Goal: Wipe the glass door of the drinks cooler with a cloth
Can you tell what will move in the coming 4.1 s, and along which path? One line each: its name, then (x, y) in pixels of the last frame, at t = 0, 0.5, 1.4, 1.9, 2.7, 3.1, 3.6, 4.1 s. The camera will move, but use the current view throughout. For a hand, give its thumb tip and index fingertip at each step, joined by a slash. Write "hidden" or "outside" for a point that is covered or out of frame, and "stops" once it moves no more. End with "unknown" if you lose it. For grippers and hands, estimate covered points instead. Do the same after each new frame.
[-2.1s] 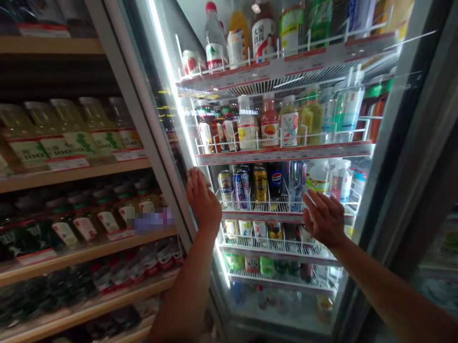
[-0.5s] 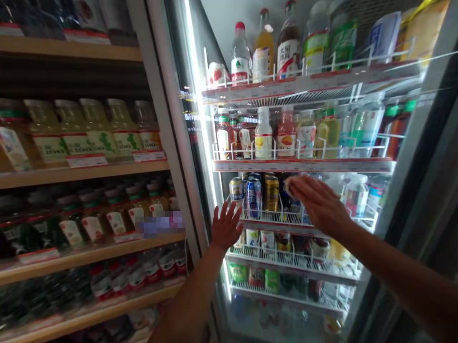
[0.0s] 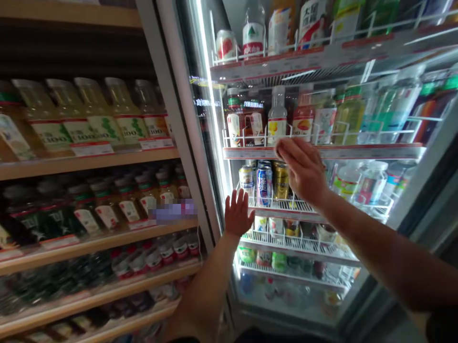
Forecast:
small pale patterned cloth: (281, 149) (249, 170) (250, 163) (295, 121) (345, 137) (365, 148) (339, 195) (373, 180)
right hand: (288, 173)/(277, 157) (267, 176)/(245, 170) (268, 169)/(246, 164) (300, 150)/(288, 132) (341, 165)/(342, 146) (362, 171)/(361, 155) (363, 199)/(349, 197) (380, 200)/(376, 191)

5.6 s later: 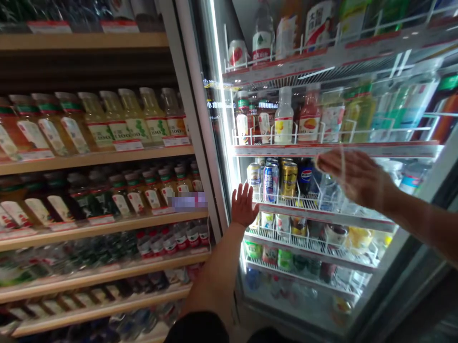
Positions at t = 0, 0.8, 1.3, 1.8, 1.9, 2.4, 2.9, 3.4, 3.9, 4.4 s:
small pale patterned cloth: (321, 162) (304, 159) (300, 139) (265, 174) (265, 162) (265, 138) (247, 157) (246, 169) (254, 141) (271, 136)
right hand: (338, 176)/(320, 167) (318, 175)/(300, 163) (309, 161)/(295, 145) (281, 179)/(260, 171) (281, 173)/(259, 163) (279, 160)/(258, 144) (261, 166)/(243, 158) (260, 172)/(241, 170) (267, 158)/(246, 148) (284, 156)/(263, 144)

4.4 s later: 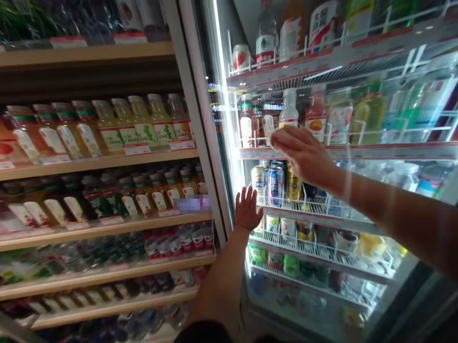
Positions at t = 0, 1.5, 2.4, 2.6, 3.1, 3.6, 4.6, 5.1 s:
small pale patterned cloth: (275, 139) (265, 123) (257, 175) (268, 193) (256, 188) (253, 212) (264, 190) (269, 178)
left hand: (263, 207)/(256, 191) (263, 207)/(255, 191) (277, 209)/(269, 189) (276, 210)/(278, 196) (257, 194)/(261, 187) (250, 211)/(254, 206) (267, 192)/(270, 185) (277, 190)/(284, 178)
right hand: (288, 159)/(267, 147) (278, 140)/(259, 127) (270, 190)/(258, 169) (303, 197)/(298, 176) (316, 202)/(308, 185) stops

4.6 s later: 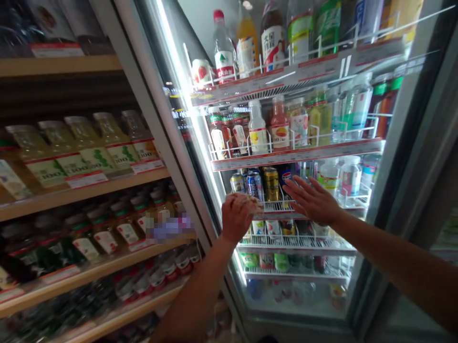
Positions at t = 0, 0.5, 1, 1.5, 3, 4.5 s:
small pale patterned cloth: (245, 201) (248, 189) (249, 179) (234, 156) (264, 178) (282, 158)
left hand: (248, 202)/(250, 196) (257, 199)/(261, 187) (245, 188)/(255, 180) (232, 171)/(240, 156) (259, 189)/(273, 179) (239, 204)/(237, 188)
right hand: (291, 203)/(284, 189) (291, 203)/(284, 189) (292, 203)/(284, 190) (292, 202)/(284, 191) (292, 202)/(284, 194) (290, 172)/(280, 155)

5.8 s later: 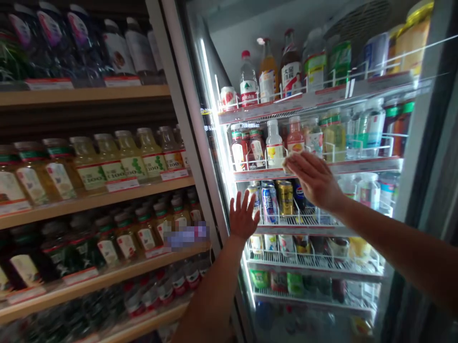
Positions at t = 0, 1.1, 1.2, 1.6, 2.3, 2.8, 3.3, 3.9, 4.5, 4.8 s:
small pale patterned cloth: (290, 164) (303, 163) (308, 161) (301, 164) (304, 162) (308, 182) (277, 207) (338, 169) (344, 187) (306, 197)
right hand: (302, 183)/(288, 169) (315, 179)/(303, 168) (318, 180)/(309, 167) (314, 183)/(303, 170) (315, 182)/(303, 169) (324, 194)/(311, 185) (293, 213)/(275, 207) (346, 189)/(340, 175) (358, 199)/(348, 189) (328, 199)/(310, 192)

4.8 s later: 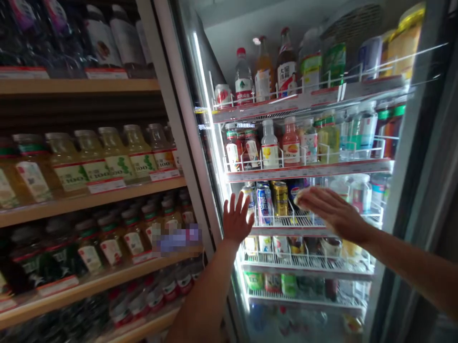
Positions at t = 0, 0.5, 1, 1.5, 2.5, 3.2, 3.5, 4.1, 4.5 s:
small pale patterned cloth: (301, 199) (278, 179) (267, 150) (249, 176) (291, 144) (322, 177) (327, 218) (377, 194) (349, 196)
right hand: (322, 201)/(306, 195) (295, 189)/(276, 181) (283, 169)/(267, 154) (267, 179)/(245, 172) (304, 165)/(289, 152) (339, 193)/(323, 185) (349, 220)/(329, 216) (376, 217)/(382, 202) (347, 220)/(348, 206)

